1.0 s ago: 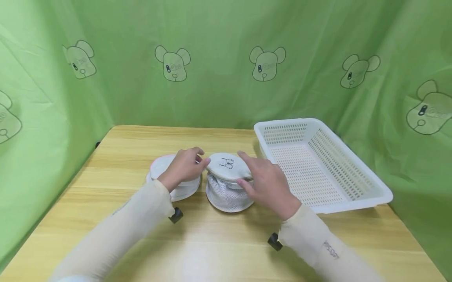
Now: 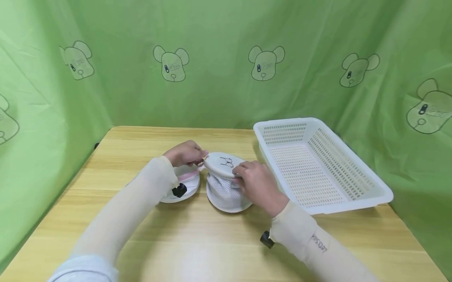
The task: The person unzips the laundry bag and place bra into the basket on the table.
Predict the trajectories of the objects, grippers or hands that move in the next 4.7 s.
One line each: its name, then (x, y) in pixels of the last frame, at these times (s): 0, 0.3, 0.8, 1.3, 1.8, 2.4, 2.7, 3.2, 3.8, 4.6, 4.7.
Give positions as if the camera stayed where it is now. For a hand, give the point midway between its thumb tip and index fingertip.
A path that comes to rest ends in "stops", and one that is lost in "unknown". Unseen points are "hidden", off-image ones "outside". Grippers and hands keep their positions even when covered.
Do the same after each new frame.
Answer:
white mesh laundry bag with beige zipper and bra logo: (228, 181) (228, 180) (228, 175) (223, 168) (224, 165) (222, 166) (222, 167) (222, 168) stops
left hand: (218, 158) (217, 156) (219, 152) (221, 152) (228, 151) (233, 156) (233, 158) (231, 158) (228, 159) (224, 159) (223, 159)
right hand: (245, 176) (249, 173) (254, 168) (253, 165) (242, 170) (244, 171) (247, 171) (250, 173) (255, 173) stops

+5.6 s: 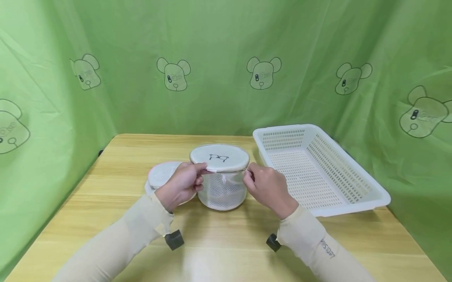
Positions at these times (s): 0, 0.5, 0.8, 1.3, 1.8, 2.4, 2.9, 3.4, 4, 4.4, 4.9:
left hand: (221, 165) (219, 167) (218, 168) (218, 165) (231, 182) (234, 176) stops
right hand: (262, 176) (264, 175) (266, 175) (263, 177) (257, 181) (244, 188) (243, 189) (244, 191) (246, 189) (248, 191) (252, 190)

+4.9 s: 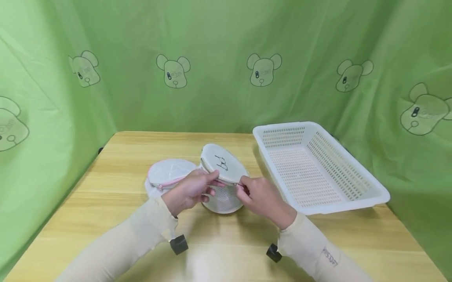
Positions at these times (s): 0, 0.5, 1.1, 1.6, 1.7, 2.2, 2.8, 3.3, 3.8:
left hand: (234, 175) (236, 175) (234, 175) (232, 175) (231, 175) (228, 175) (228, 176) (224, 176) (223, 176)
right hand: (252, 188) (255, 188) (257, 187) (259, 188) (259, 188) (261, 189) (263, 189) stops

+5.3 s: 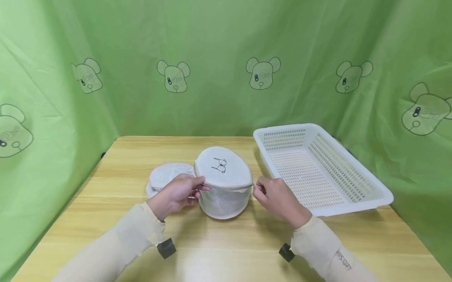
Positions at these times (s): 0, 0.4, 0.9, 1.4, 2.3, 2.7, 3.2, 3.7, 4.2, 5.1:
left hand: (219, 181) (216, 178) (221, 179) (233, 189) (244, 190) (243, 190) (240, 190) (236, 190) (234, 191) (227, 189)
right hand: (270, 189) (268, 190) (265, 190) (260, 192) (251, 198) (253, 198) (256, 197) (260, 194) (262, 192) (265, 188)

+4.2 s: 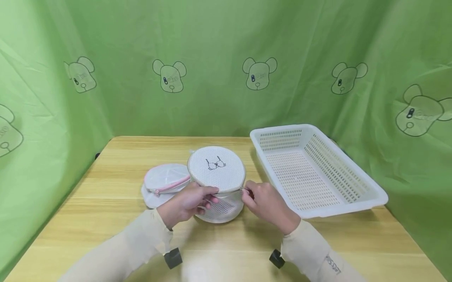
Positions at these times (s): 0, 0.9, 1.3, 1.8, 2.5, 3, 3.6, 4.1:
left hand: (230, 191) (223, 190) (220, 189) (217, 186) (217, 184) (222, 186) (242, 192) (239, 192)

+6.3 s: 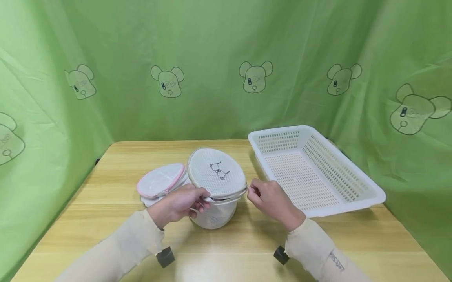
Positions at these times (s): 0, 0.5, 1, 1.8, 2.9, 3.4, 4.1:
left hand: (221, 198) (218, 199) (214, 196) (211, 179) (211, 186) (214, 188) (213, 194)
right hand: (264, 191) (265, 188) (265, 186) (257, 194) (261, 186) (242, 186) (240, 202)

